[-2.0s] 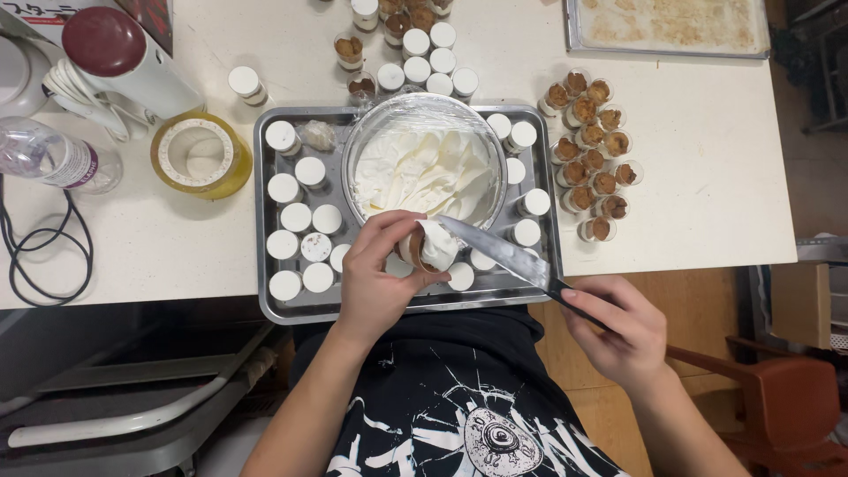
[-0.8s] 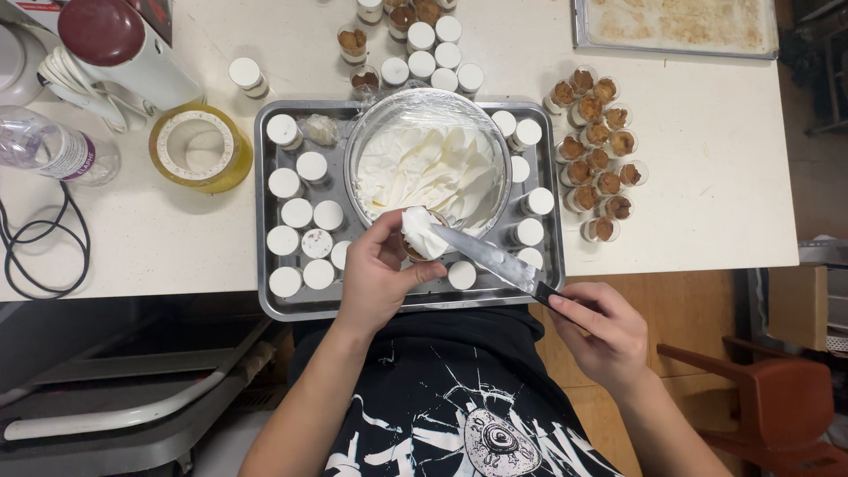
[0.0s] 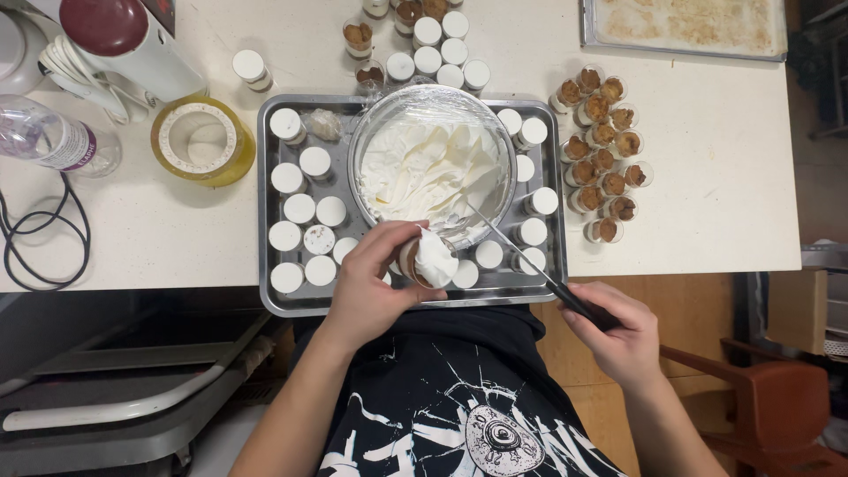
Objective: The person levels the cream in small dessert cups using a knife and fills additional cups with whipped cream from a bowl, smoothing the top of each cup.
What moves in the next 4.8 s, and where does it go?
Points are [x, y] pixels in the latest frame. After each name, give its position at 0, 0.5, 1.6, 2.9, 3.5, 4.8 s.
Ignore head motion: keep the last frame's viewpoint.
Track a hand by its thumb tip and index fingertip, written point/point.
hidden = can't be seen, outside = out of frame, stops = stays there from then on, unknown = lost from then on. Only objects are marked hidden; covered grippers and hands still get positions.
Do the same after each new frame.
black-handled kitchen knife: [541, 272] [540, 306] [536, 305] [517, 296] [515, 290] [501, 316]
small clear dessert cup: [427, 261] [429, 311] [422, 279] [424, 269] [423, 263] [422, 285]
left hand: [444, 297]/[429, 227] [426, 353]/[430, 237] [427, 320]/[412, 217] [392, 283]/[418, 234] [382, 269]/[426, 236] [395, 244]/[436, 272]
right hand: [567, 315]/[568, 288] [603, 323]/[576, 304] [590, 345]/[579, 318] [564, 340]/[557, 305] [565, 329]/[556, 311] [555, 348]/[539, 320]

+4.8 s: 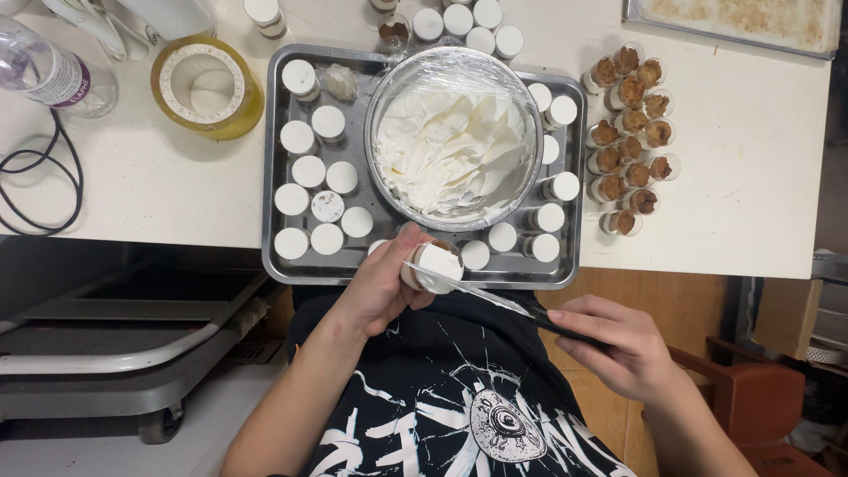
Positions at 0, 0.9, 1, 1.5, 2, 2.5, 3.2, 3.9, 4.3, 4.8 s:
black-handled kitchen knife: [511, 306] [513, 307] [522, 307] [505, 293] [507, 297] [519, 299] [481, 261] [473, 273] [488, 273] [476, 275]
small clear dessert cup: [433, 268] [397, 276] [381, 269] [410, 281] [410, 286] [386, 288] [411, 235] [413, 229] [411, 237] [410, 244]
left hand: [409, 222]/[448, 254] [411, 235]/[426, 287] [396, 227]/[410, 284] [407, 228]/[430, 274] [413, 238]/[431, 274] [408, 240]/[423, 290] [366, 216]/[400, 216] [378, 217]/[397, 215] [369, 215]/[404, 226] [386, 213]/[433, 244]
right hand: [564, 343]/[552, 314] [561, 333]/[556, 321] [573, 337]/[568, 323] [556, 326]/[547, 304] [558, 331]/[550, 308] [567, 325]/[560, 312] [521, 325]/[516, 288] [506, 332]/[503, 297] [530, 339]/[518, 300] [516, 325]/[515, 304]

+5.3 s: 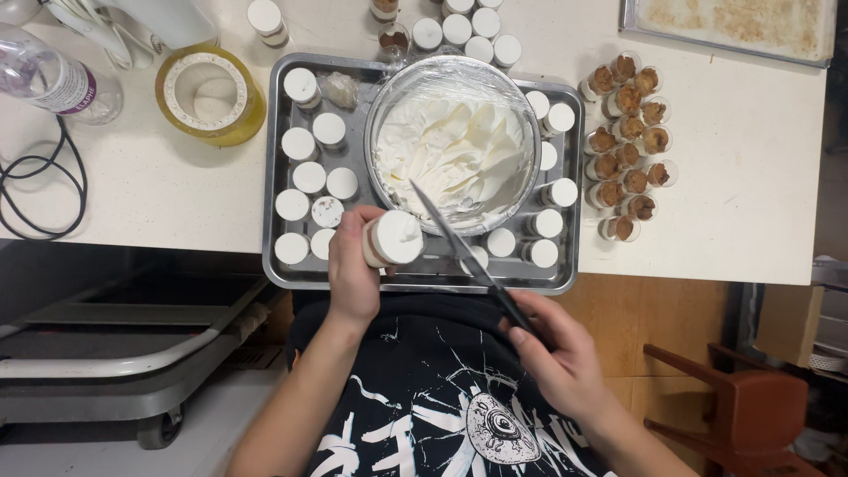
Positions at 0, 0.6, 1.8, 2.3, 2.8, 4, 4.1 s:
black-handled kitchen knife: [480, 272] [469, 274] [521, 242] [559, 313] [499, 294] [528, 292] [550, 309]
small clear dessert cup: [392, 238] [401, 237] [390, 234] [423, 259] [443, 287] [396, 230] [403, 238]
left hand: [343, 215]/[389, 221] [357, 219]/[390, 218] [359, 207]/[403, 233] [403, 220]/[431, 254] [441, 241]/[451, 286] [351, 216]/[410, 227] [356, 224]/[406, 222]
right hand: [518, 336]/[514, 294] [504, 341]/[500, 301] [537, 287]/[538, 258] [574, 361]/[578, 331] [560, 333]/[547, 308] [547, 334]/[547, 314] [551, 351]/[560, 320]

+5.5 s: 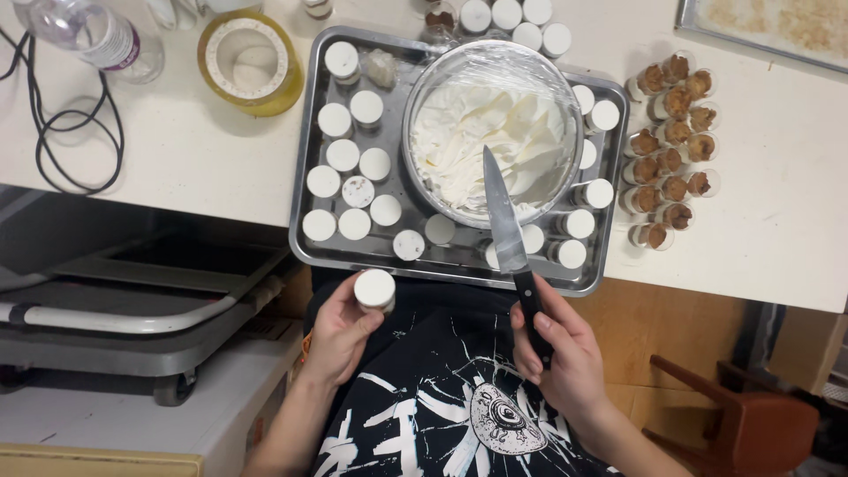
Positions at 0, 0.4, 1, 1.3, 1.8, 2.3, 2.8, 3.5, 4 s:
black-handled kitchen knife: [513, 254] [513, 244] [528, 242] [522, 240] [540, 234] [534, 228] [583, 153] [514, 214] [545, 246]
small clear dessert cup: [374, 290] [378, 258] [377, 243] stops
small clear dessert cup: [440, 23] [440, 23] [440, 23] [440, 23] [440, 23] [416, 11] [419, 151] [408, 211] [501, 213]
left hand: [381, 315]/[372, 272] [390, 271]/[367, 244] [387, 270]/[357, 241] [428, 266]/[415, 269] [409, 40]/[402, 10] [419, 41]/[409, 6] [430, 195]/[407, 147] [424, 239]/[397, 192] [514, 240]/[494, 192]
right hand: [543, 319]/[527, 273] [541, 311]/[530, 264] [551, 309]/[543, 263] [541, 294]/[536, 254] [551, 286]/[537, 268] [555, 276]/[545, 251] [606, 186]/[604, 167] [553, 232]/[532, 217] [559, 303]/[572, 282]

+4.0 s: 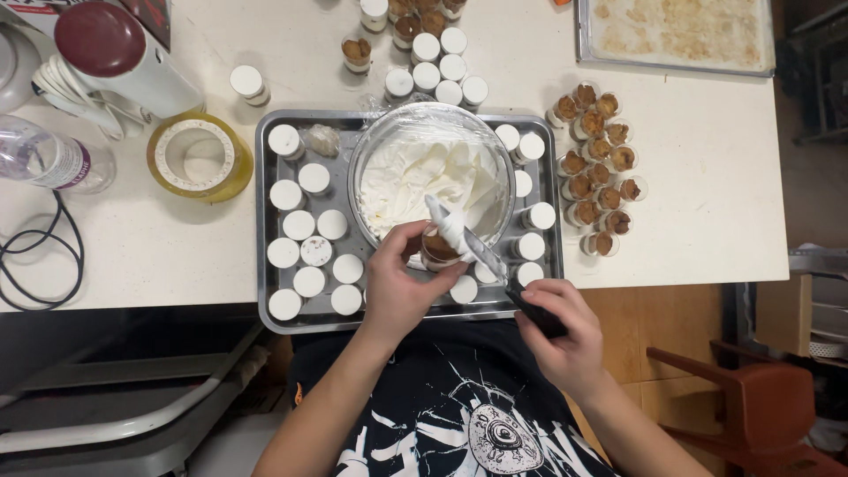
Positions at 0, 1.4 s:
black-handled kitchen knife: [496, 266] [557, 306]
right hand: [520, 317]/[525, 295] [615, 358]/[603, 325]

